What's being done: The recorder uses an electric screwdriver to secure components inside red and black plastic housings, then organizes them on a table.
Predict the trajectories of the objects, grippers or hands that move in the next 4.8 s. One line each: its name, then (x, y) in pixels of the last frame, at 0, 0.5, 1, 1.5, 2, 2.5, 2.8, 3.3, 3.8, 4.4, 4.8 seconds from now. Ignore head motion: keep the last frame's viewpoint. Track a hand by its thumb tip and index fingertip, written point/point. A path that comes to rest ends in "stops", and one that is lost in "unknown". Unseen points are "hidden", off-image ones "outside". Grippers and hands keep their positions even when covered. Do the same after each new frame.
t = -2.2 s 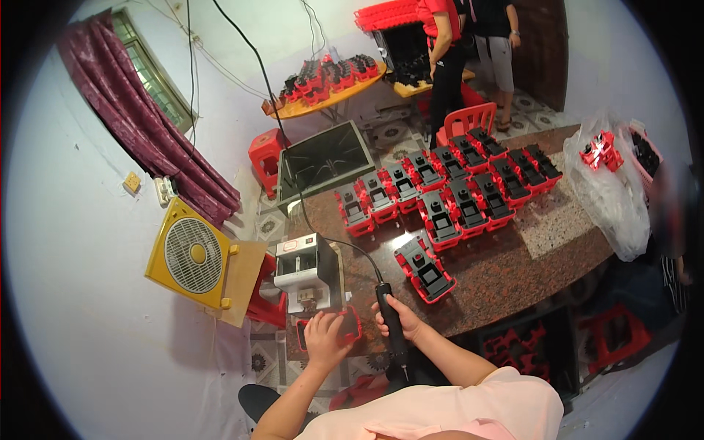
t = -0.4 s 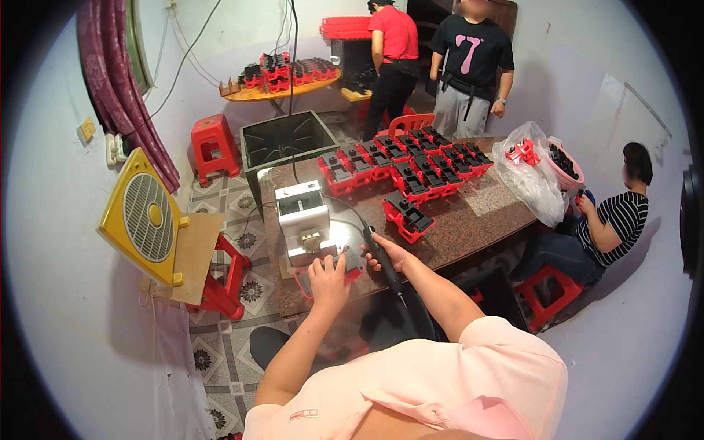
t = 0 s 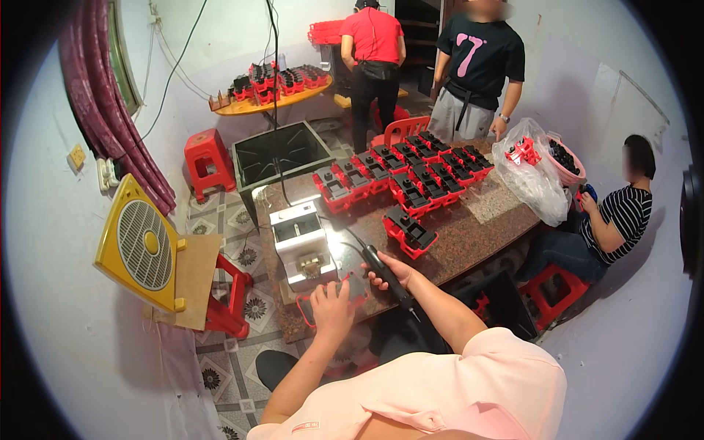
black electric screwdriver: (388, 278) (387, 280) (385, 281) (385, 281) (385, 284) (398, 265) (390, 254) (303, 224) (297, 226) (295, 242) (284, 254)
left hand: (349, 306)/(344, 280) (350, 308)/(344, 283) (353, 314)/(346, 282) (341, 319)/(327, 288) (314, 310)/(301, 303) (305, 306)/(288, 293) (352, 310)/(346, 284) (350, 307)/(350, 282) (350, 306)/(349, 285) stops
right hand: (378, 250)/(362, 265) (377, 254)/(361, 267) (375, 255)/(360, 268) (376, 255)/(360, 268) (376, 257)/(359, 270) (392, 237)/(381, 251) (369, 245)/(377, 243) (278, 235)/(293, 214) (272, 239)/(290, 217) (273, 243)/(288, 229) (260, 269)/(273, 242)

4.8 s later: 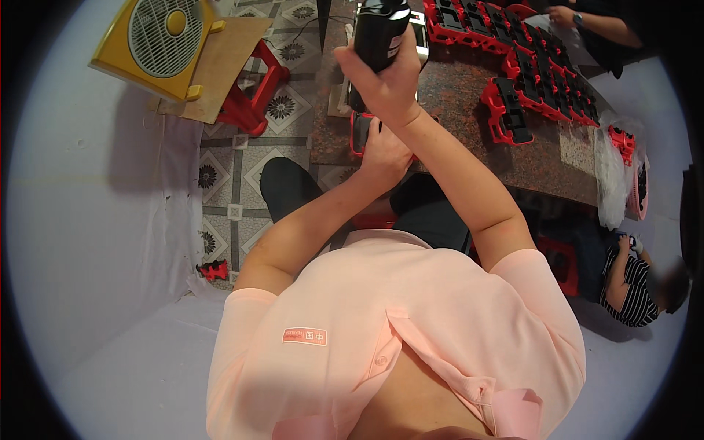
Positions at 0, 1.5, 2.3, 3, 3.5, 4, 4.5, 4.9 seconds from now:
black electric screwdriver: (374, 49) (383, 85) (407, 40) (427, 44) (409, 35) (459, 57) (461, 64) (441, 62)
red and black plastic housing: (392, 135) (396, 138) (371, 140) (365, 124) (364, 125) (359, 130) stops
left hand: (412, 148)/(419, 125) (427, 144)/(422, 120) (385, 157)/(400, 127) (380, 141)/(392, 107) (381, 142)/(393, 108) (373, 148)/(386, 114) stops
right hand: (328, 57)/(365, 29) (338, 95)/(366, 55) (368, 37)/(396, 23) (391, 33)/(423, 26) (373, 23)/(406, 14) (447, 31)/(461, 35) (429, 48)/(458, 40) (401, 50)/(434, 35)

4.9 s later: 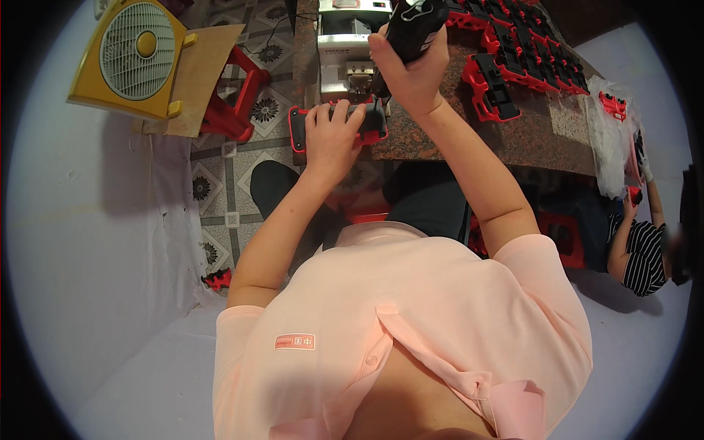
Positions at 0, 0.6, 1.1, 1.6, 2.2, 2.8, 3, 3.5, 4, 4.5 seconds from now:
black electric screwdriver: (406, 46) (368, 27) (374, 43) (403, 24) (393, 23) (385, 31) (373, 20) (449, 85) (420, 87) (542, 120)
red and black plastic housing: (338, 125) (334, 134) (336, 121) (337, 116) (339, 132) (339, 133) (340, 134) (338, 133) (337, 135) (399, 137)
left hand: (354, 141)/(362, 105) (352, 149)/(359, 112) (354, 134)/(362, 104) (353, 131)/(364, 99) (356, 145)/(366, 114) (357, 148)/(365, 112) (356, 147)/(364, 112) (355, 145)/(363, 111) (354, 147)/(363, 114) (391, 152)/(416, 116)
right hand: (361, 40)/(395, 20) (325, 29)/(358, 11) (334, 50)/(365, 24) (368, 22)/outside outside (344, 32)/(378, 14) outside (432, 72)/(441, 41) (364, 102)/(398, 60) (546, 116)/(546, 84)

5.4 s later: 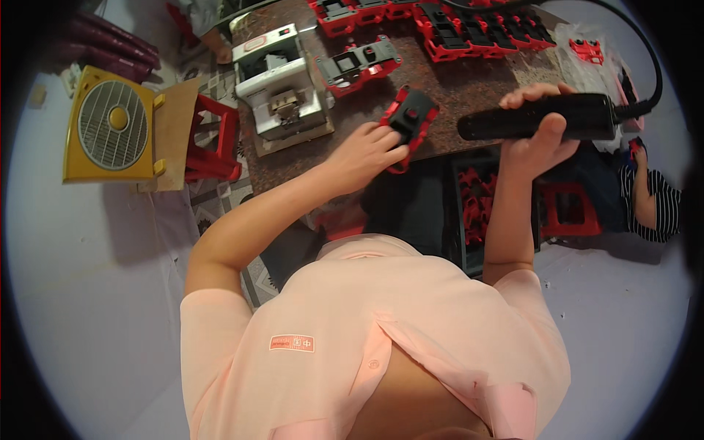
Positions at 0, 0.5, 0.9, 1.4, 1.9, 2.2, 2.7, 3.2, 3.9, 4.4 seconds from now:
black electric screwdriver: (539, 117) (277, 68) (255, 67) (235, 101) (219, 108) (250, 77) (252, 96) (233, 144) (262, 71) (293, 68)
red and black plastic housing: (405, 126) (286, 160) (295, 169) (290, 169) (290, 170) (294, 169) (293, 173) (282, 179) (279, 177) (268, 178)
left hand: (385, 159)/(397, 152) (319, 168)/(314, 136) (339, 166)/(336, 139) (338, 158)/(338, 141) (339, 157)/(340, 138) (338, 163)/(339, 138) (338, 164)/(342, 143) (344, 153)/(338, 130) (323, 176)/(321, 147) (306, 178)/(303, 149)
right hand: (558, 117)/(559, 79) (238, 87)/(269, 51) (227, 43)/(247, 43) (201, 117)/(226, 79) (190, 135)/(200, 93) (219, 76)/(237, 56) (220, 73)/(237, 61) (209, 178)/(211, 134) (228, 89)/(251, 58) (251, 73)/(277, 50)

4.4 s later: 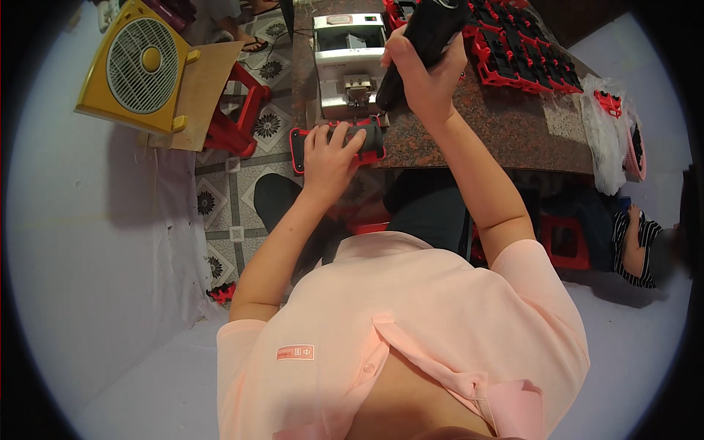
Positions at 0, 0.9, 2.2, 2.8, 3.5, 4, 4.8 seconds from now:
black electric screwdriver: (419, 49) (375, 61) (434, 81) (410, 83) (561, 165) (546, 147) (573, 195)
red and black plastic housing: (430, 67) (430, 67) (430, 67) (430, 67) (430, 67) (449, 81) hidden
red and black plastic housing: (338, 145) (339, 146) (340, 137) (338, 139) (426, 117) (423, 121) hidden
left hand: (353, 161)/(362, 130) (353, 159)/(365, 132) (356, 148)/(366, 121) (353, 149)/(364, 121) (434, 131)/(421, 90) (424, 134)/(424, 101) (476, 174)/(493, 150)
right hand: (378, 37)/(408, 28) (329, 77)/(361, 39) (395, 88)/(415, 50) (359, 100)/(390, 64) (571, 166)/(573, 142) (529, 140)/(547, 130) (560, 178)/(572, 183)

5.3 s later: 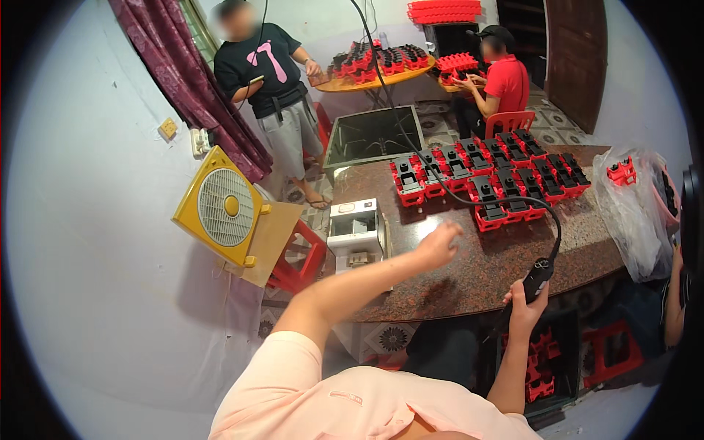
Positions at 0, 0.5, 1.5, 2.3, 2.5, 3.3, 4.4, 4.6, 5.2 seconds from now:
black electric screwdriver: (526, 291) (533, 291) (548, 193) (538, 230) (530, 237) (377, 226) (373, 244) (376, 250) (398, 253)
red and black plastic housing: (486, 202) (486, 202) (483, 202) (450, 256) (434, 261) (442, 255) stops
red and black plastic housing: (510, 195) (510, 195) (507, 198) (482, 244) (468, 249) stops
red and black plastic housing: (532, 189) (532, 189) (531, 194) (510, 235) (498, 242) stops
red and black plastic housing: (548, 179) (548, 179) (545, 185) (527, 221) (519, 227) (530, 228) stops
red and black plastic housing: (562, 174) (562, 174) (562, 174) (562, 174) (562, 174) (560, 180) (560, 179) (561, 186) (551, 218)
red and black plastic housing: (575, 170) (575, 170) (575, 170) (575, 170) (575, 170) (576, 175) (574, 171) (577, 179) (568, 208)
left hand: (456, 248)/(460, 233) (451, 289)/(459, 272) (486, 232)/(484, 202) (448, 288)/(453, 259) (434, 295)/(437, 265) (403, 249)/(399, 245) (399, 264)/(396, 257) (400, 269)/(397, 261) (419, 270)/(416, 264)
right hand: (520, 278)/(527, 275) (522, 280)/(532, 277) (534, 186)/(543, 182) (521, 232)/(524, 229) (510, 235)/(516, 235) (552, 180)/(569, 160) (569, 175)/(574, 170) (570, 182)/(574, 175) (561, 216)/(569, 210)

